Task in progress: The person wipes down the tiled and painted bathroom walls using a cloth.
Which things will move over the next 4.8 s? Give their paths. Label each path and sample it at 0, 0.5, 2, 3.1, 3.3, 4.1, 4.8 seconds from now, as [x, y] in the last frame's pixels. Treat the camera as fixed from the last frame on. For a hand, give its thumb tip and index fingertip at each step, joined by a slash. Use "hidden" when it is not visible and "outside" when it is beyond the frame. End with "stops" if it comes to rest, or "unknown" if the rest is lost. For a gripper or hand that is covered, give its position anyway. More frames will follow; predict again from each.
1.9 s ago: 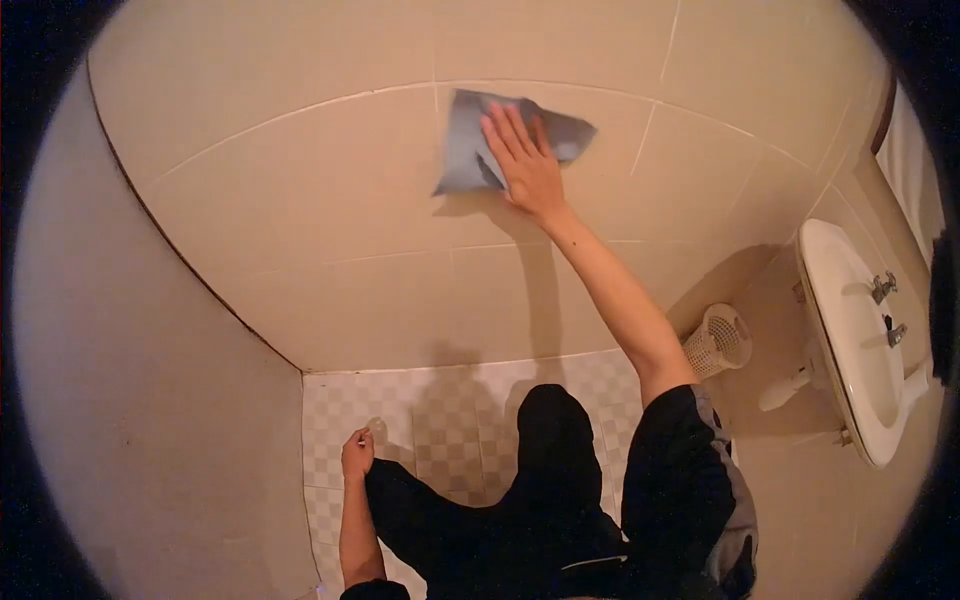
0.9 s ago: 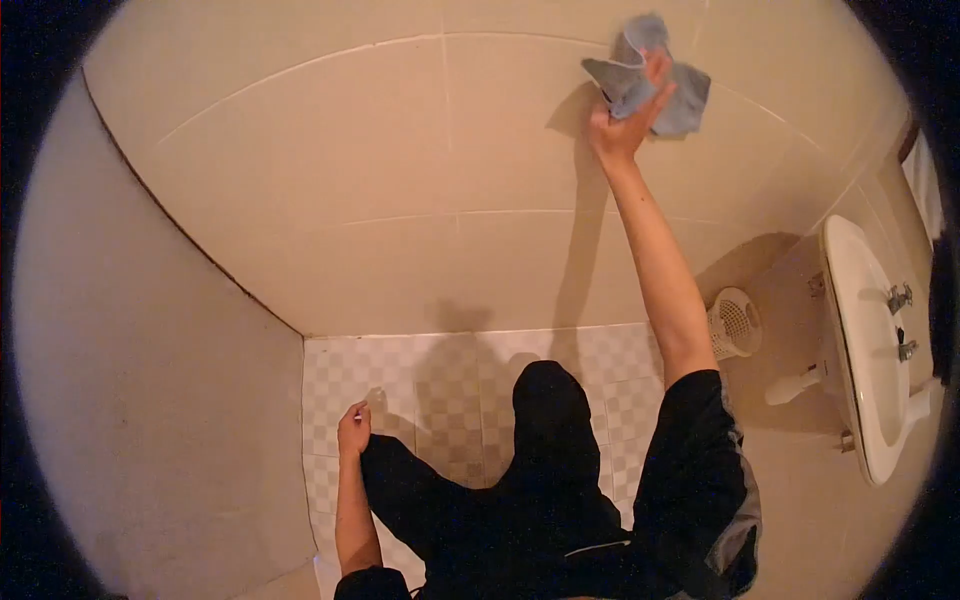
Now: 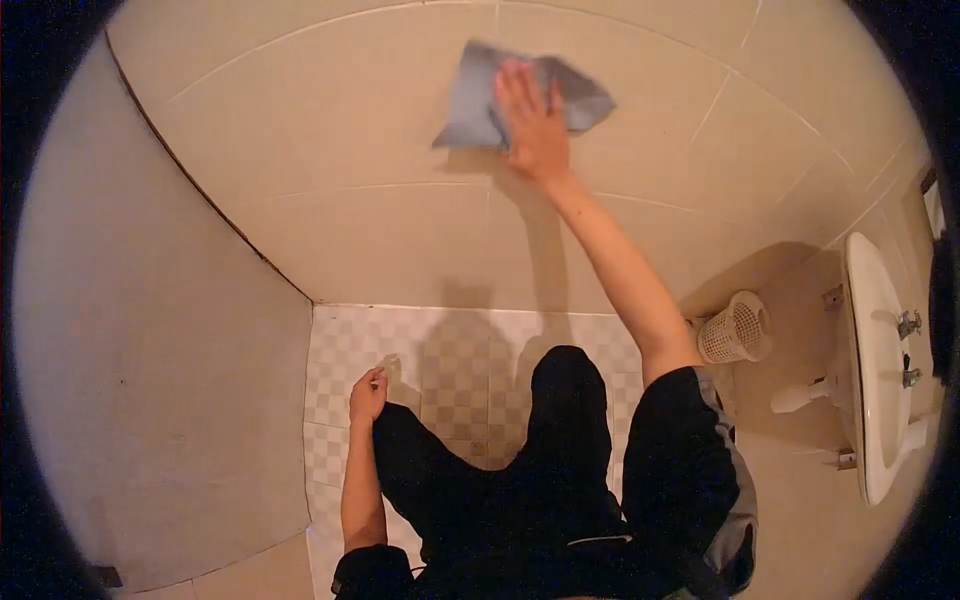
blue-gray cleaning cloth: [513, 99] [601, 217] [592, 225] [487, 262] [526, 280] [550, 221] [530, 252]
left hand: [383, 376]/[381, 368] [386, 377]/[382, 370] [446, 362]/[450, 357] [413, 393]/[415, 390] [413, 394]/[414, 391] [395, 392]/[397, 388] [420, 385]/[424, 380]
right hand: [488, 144]/[502, 74] [583, 238]/[596, 194] [567, 243]/[593, 208] [498, 277]/[479, 250] [528, 297]/[518, 268] [527, 247]/[534, 212] [522, 279]/[518, 244]

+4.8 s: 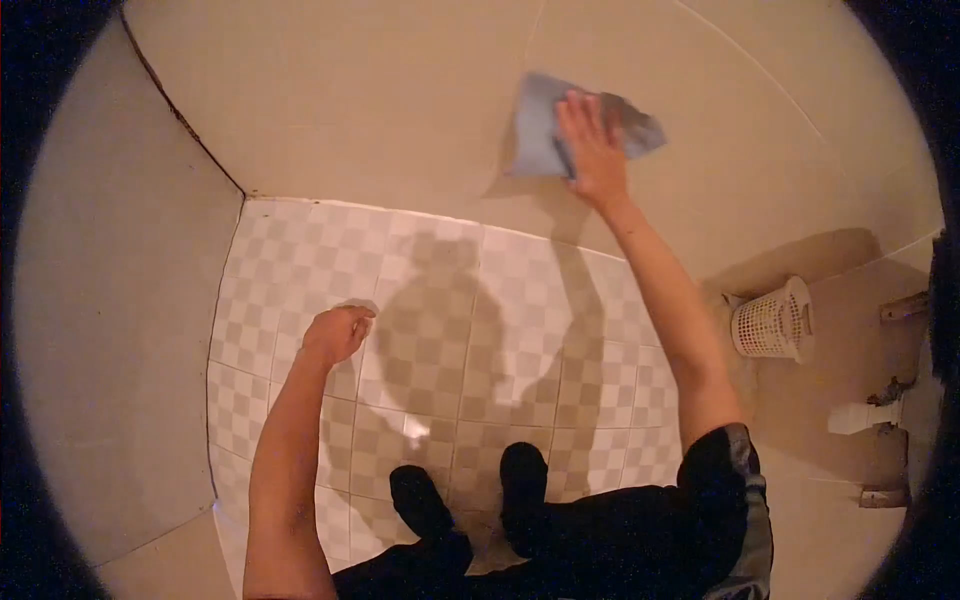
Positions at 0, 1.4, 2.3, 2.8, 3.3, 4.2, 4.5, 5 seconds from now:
blue-gray cleaning cloth: [576, 126] [497, 196] [608, 244] [640, 186] [659, 192] [646, 265] [681, 240] [681, 279]
left hand: [363, 323]/[370, 316] [392, 318]/[397, 313] [377, 314]/[384, 307] [373, 300]/[380, 294] [450, 276]/[459, 273] [488, 307]/[492, 302] [497, 318]/[501, 314] [503, 312]/[509, 308]
right hand: [553, 169]/[561, 106] [513, 220]/[486, 180] [625, 220]/[618, 217] [622, 180]/[661, 198] [632, 180]/[640, 193] [664, 245]/[644, 252] [673, 222]/[669, 228] [694, 259]/[685, 261]

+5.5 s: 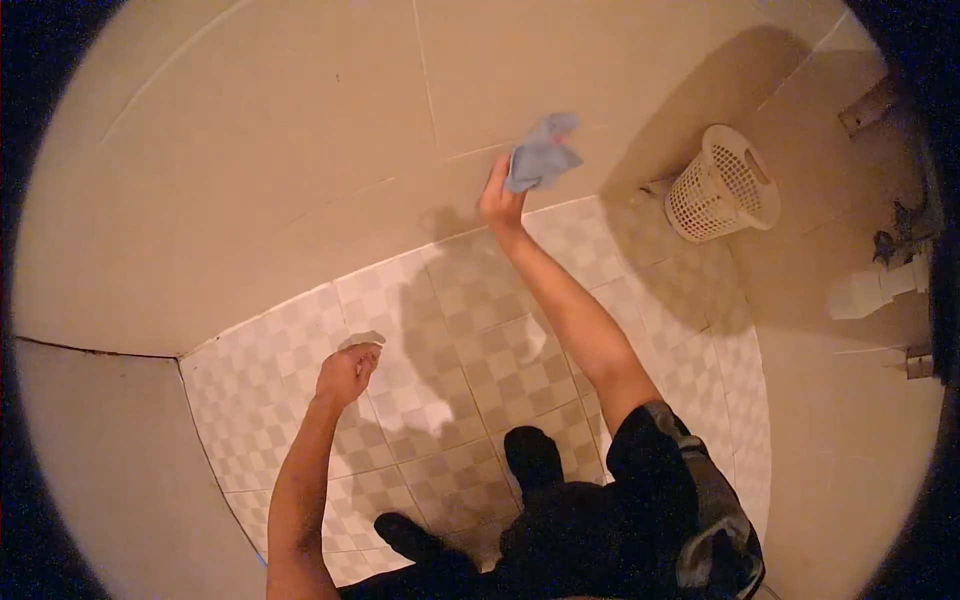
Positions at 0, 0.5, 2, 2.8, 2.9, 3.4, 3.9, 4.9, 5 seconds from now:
blue-gray cleaning cloth: [542, 154] [563, 108] [587, 114] [619, 64] [662, 33] outside outside hidden hidden
left hand: [369, 359]/[377, 350] [353, 369]/[361, 361] [355, 358]/[365, 350] [345, 363]/[354, 354] [346, 363]/[354, 354] [346, 341]/[357, 335] [345, 341]/[354, 333] [333, 339]/[340, 330] [332, 338]/[338, 328]
right hand: [499, 159]/[529, 140] [512, 108]/[528, 100] [558, 115]/[585, 107] [581, 80]/[594, 69] [640, 27]/[646, 32] [367, 39]/outside outside unknown

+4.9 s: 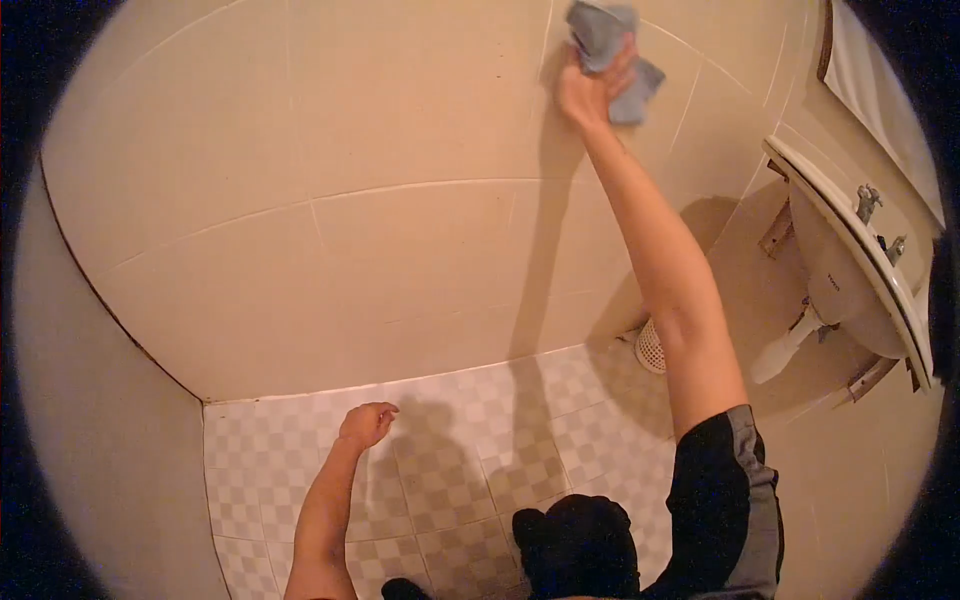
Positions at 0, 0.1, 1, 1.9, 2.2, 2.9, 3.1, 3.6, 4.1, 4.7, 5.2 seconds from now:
blue-gray cleaning cloth: [612, 54] [560, 42] [503, 71] [628, 87] [703, 63] [688, 61] [704, 27] outside hidden outside hidden
left hand: [392, 416]/[395, 412] [390, 414]/[395, 410] [493, 410]/[504, 402] [515, 339]/[532, 332] [510, 331]/[526, 323] [624, 115]/[644, 124] [681, 24]/[697, 39] outside unknown
right hand: [569, 48]/[623, 31] [522, 53]/[572, 10] [474, 109]/[488, 39] [601, 106]/[627, 67] [681, 46]/[690, 52] [658, 53]/[695, 50] [675, 5]/[692, 21] [572, 10]/outside unknown

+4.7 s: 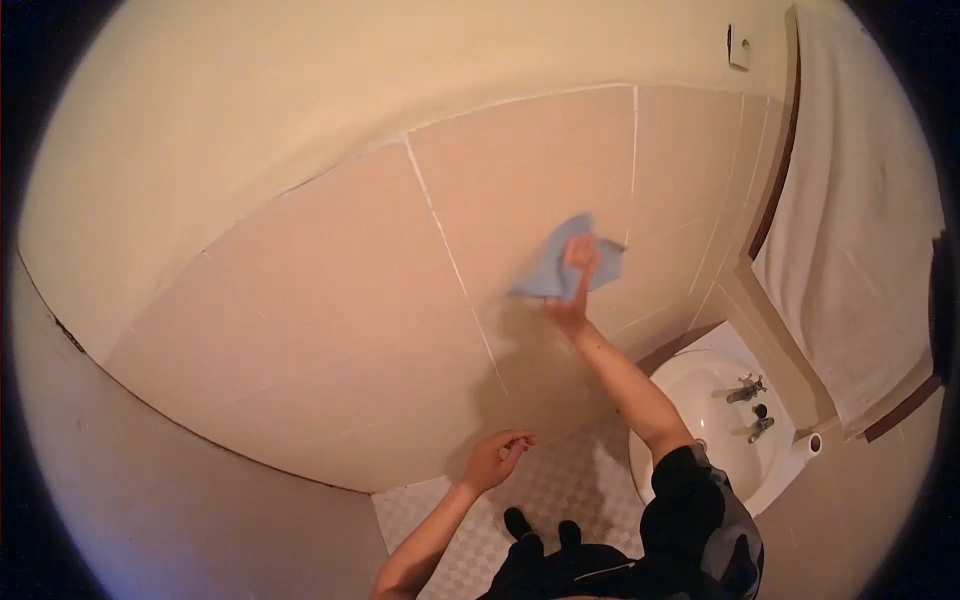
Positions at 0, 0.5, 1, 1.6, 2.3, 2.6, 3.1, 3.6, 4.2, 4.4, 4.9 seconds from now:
blue-gray cleaning cloth: [570, 261] [500, 222] [607, 227] [502, 282] [480, 128] [549, 90] [409, 76] [389, 82] outside outside outside
left hand: [521, 443]/[530, 435] [515, 414]/[525, 406] [522, 408]/[531, 400] [528, 402]/[537, 392] [535, 398]/[542, 388] [526, 410]/[534, 399] [528, 416]/[538, 408] [521, 423]/[530, 415] [509, 429]/[519, 422] stops
right hand: [546, 279]/[573, 238] [475, 258]/[486, 192] [586, 228]/[612, 215] [487, 334]/[487, 261] [464, 183]/[461, 95] [525, 115]/[545, 49] [396, 114]/[389, 38] [380, 108]/[377, 28] outside [454, 3]/outside outside

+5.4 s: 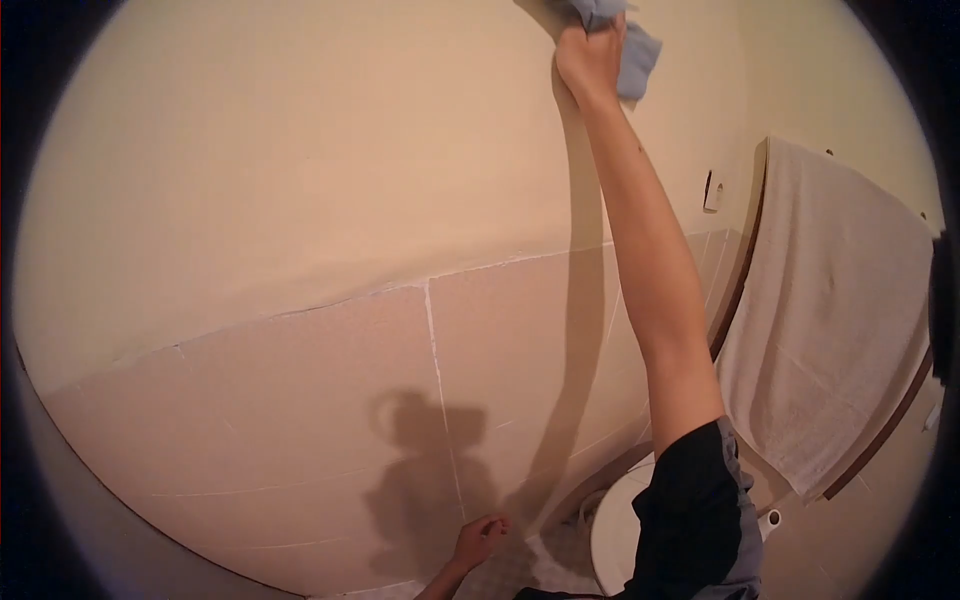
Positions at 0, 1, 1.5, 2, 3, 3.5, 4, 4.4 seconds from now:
blue-gray cleaning cloth: [618, 34] outside [539, 47] outside [538, 440] [493, 543] [312, 349] [513, 281]
left hand: [499, 523]/[506, 517] [491, 521]/[498, 513] [482, 529]/[488, 524] [479, 526]/[485, 521] [483, 527]/[488, 519] [465, 540]/[473, 541] [349, 373]/[324, 337] [492, 307]/[533, 259]
right hand: [579, 27]/outside outside [536, 83]/[554, 22] outside [518, 483]/[522, 480] [516, 535]/[503, 542] [558, 579]/[557, 582] [549, 585]/[545, 587]

